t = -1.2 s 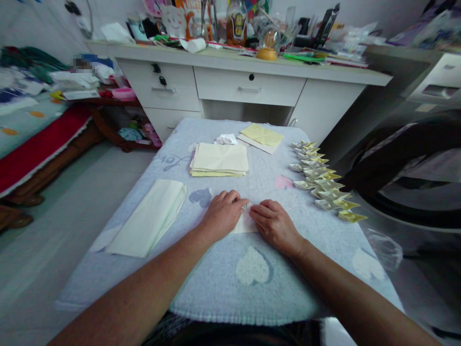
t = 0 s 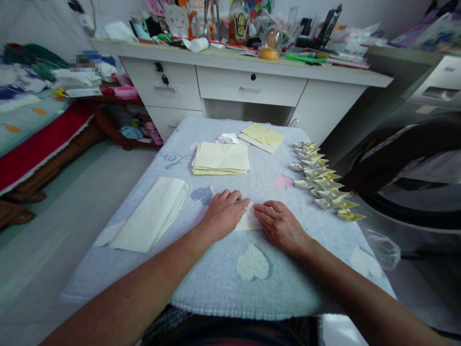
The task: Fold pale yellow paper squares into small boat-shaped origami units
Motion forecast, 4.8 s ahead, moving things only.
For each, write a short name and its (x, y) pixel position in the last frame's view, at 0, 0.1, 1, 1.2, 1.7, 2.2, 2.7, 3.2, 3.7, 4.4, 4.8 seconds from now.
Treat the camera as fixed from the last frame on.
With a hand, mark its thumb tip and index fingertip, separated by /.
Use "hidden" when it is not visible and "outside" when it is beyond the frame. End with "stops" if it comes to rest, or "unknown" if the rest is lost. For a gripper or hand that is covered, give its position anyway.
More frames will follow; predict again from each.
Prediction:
left hand: (244, 211)/(249, 202) (243, 211)/(249, 203) (244, 214)/(252, 206) (241, 213)/(250, 208) (245, 235)/(246, 218) (240, 221)/(242, 222) (240, 219)/(237, 223) (239, 216)/(232, 219) (237, 216)/(233, 215) (239, 220)/(252, 222) (243, 218)/(245, 218)
right hand: (263, 221)/(252, 214) (267, 225)/(256, 217) (270, 226)/(266, 221) (258, 233)/(250, 219) (257, 229)/(250, 218) (259, 226)/(251, 219) (256, 217)/(256, 220) (258, 212)/(263, 215) (263, 212)/(267, 215) (274, 205)/(272, 201) (256, 216)/(253, 220)

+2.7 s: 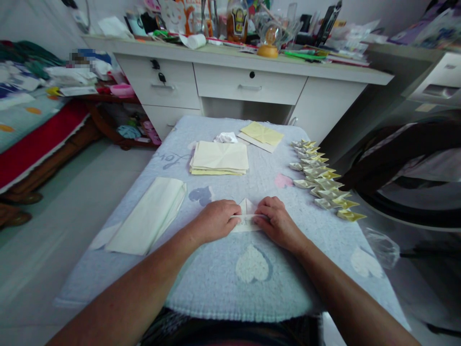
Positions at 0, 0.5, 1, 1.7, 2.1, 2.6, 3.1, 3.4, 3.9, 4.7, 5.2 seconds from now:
pale paper sheet for origami boat: (246, 217) (246, 217) (247, 217) (252, 216) (247, 218) (239, 216) (243, 216) (246, 217) (247, 217) (248, 205) (253, 200)
left hand: (239, 219)/(236, 223) (238, 216)/(231, 220) (236, 216)/(232, 215) (238, 220)/(252, 222) (242, 218)/(244, 219) (228, 220)/(228, 214) (224, 219)/(228, 213) (224, 219)/(227, 213) (222, 219)/(228, 213) (245, 207)/(245, 203) (245, 199)/(244, 199)
right hand: (255, 218)/(255, 220) (258, 212)/(263, 215) (262, 213)/(266, 215) (274, 205)/(271, 202) (255, 217)/(253, 220) (240, 217)/(250, 213) (250, 216)/(256, 203) (266, 214)/(269, 199) (269, 210)/(268, 206) (262, 197)/(267, 186) (251, 205)/(247, 202)

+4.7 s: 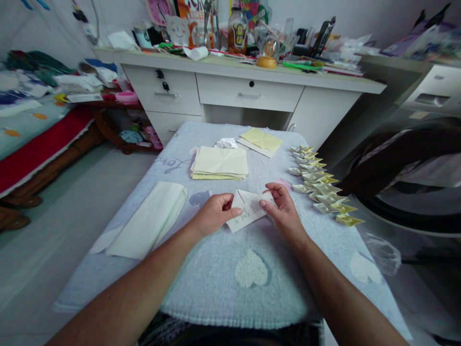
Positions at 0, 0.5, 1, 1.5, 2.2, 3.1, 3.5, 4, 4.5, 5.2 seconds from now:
pale paper sheet for origami boat: (247, 210) (253, 204) (255, 202) (248, 210) (247, 211) (246, 209) stops
left hand: (244, 211)/(244, 207) (245, 204)/(243, 204) (241, 201)/(241, 198) (240, 217)/(244, 212) (236, 221)/(233, 224) (232, 214)/(228, 220) (231, 214)/(225, 218) (238, 222)/(252, 221) (231, 224)/(251, 220) (232, 225)/(251, 219)
right hand: (261, 201)/(266, 190) (250, 209)/(247, 206) (255, 206)/(252, 200) (259, 215)/(252, 212) (264, 220)/(261, 221) (260, 211)/(266, 214) (262, 209)/(267, 213) (262, 209)/(267, 213) (265, 208)/(268, 211) (254, 212)/(252, 215)

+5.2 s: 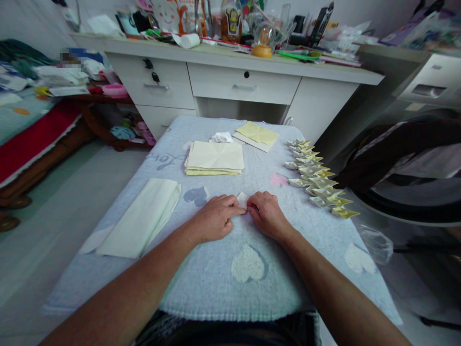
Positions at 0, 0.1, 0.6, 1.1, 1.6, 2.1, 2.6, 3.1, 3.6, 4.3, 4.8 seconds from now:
pale paper sheet for origami boat: (243, 203) (243, 203) (243, 203) (239, 203) (239, 205) (242, 205) (246, 204) (246, 205) (242, 199) (243, 212) (243, 213)
left hand: (228, 220)/(247, 215) (233, 216)/(246, 214) (239, 209)/(239, 212) (229, 211)/(227, 205) (222, 213)/(225, 206) (220, 214)/(224, 207) (236, 217)/(238, 204) (241, 215)/(245, 204) (237, 207)/(241, 197) (236, 198)/(238, 194) (237, 200)/(239, 201)
right hand: (250, 208)/(248, 210) (250, 207)/(248, 209) (247, 207)/(248, 206) (237, 210)/(247, 206) (243, 210)/(249, 196) (265, 206)/(266, 186) (270, 197)/(268, 197) (252, 212)/(251, 204) (252, 205)/(249, 204) (244, 214)/(245, 217) (247, 217)/(249, 220)

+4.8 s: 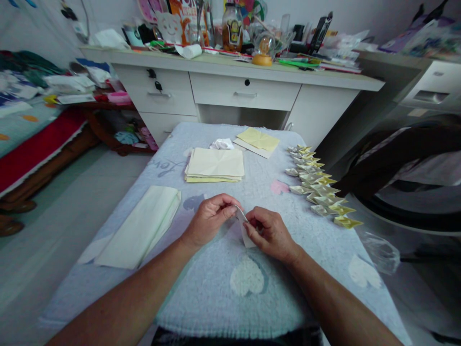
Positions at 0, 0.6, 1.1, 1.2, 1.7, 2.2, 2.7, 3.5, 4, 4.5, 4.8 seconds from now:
pale paper sheet for origami boat: (243, 222) (237, 221) (246, 215) (244, 217) (243, 216) (244, 217) (247, 215) (245, 217) (251, 219) (255, 221) (250, 225)
left hand: (237, 209)/(239, 210) (235, 210)/(235, 217) (255, 234)/(249, 217) (253, 233)/(247, 220) (248, 230)/(242, 214) (247, 229)/(242, 214) (245, 232)/(245, 211) (240, 220)/(241, 198) (244, 230)/(250, 204) (247, 236)/(247, 197) (241, 205)/(248, 208)
right hand: (247, 226)/(249, 230) (244, 232)/(248, 239) (247, 216)/(254, 218) (246, 217)/(254, 218) (248, 220)/(250, 218) (249, 219)/(253, 218) (247, 219)/(245, 212) (253, 220)/(250, 216) (254, 221)/(252, 214) (253, 219)/(252, 218) (247, 220)/(242, 214)

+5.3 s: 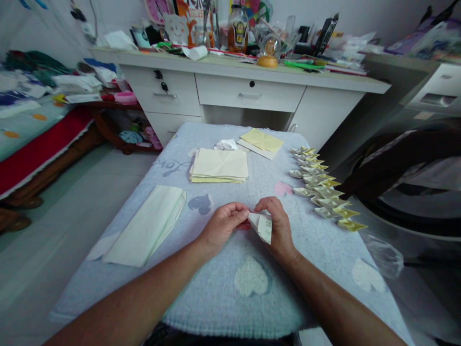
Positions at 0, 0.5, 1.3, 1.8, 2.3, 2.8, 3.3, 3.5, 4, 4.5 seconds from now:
pale paper sheet for origami boat: (261, 226) (262, 225) (252, 223) (251, 224) (250, 222) (249, 219) (245, 213) (247, 218) (248, 222) (249, 224)
left hand: (250, 212)/(249, 214) (250, 212)/(250, 216) (243, 209)/(241, 216) (243, 208)/(240, 217) (242, 207)/(239, 215) (247, 213)/(245, 205) (246, 216)/(245, 211) (249, 222)/(248, 218) (248, 219)/(244, 225) (246, 217)/(244, 223)
right hand: (254, 219)/(256, 214) (255, 220)/(258, 209) (257, 216)/(252, 216) (259, 216)/(254, 212) (264, 207)/(259, 207) (254, 210)/(257, 216) (255, 211)/(258, 216) (252, 214)/(253, 213) (254, 212)/(255, 215) (253, 216)/(254, 219)

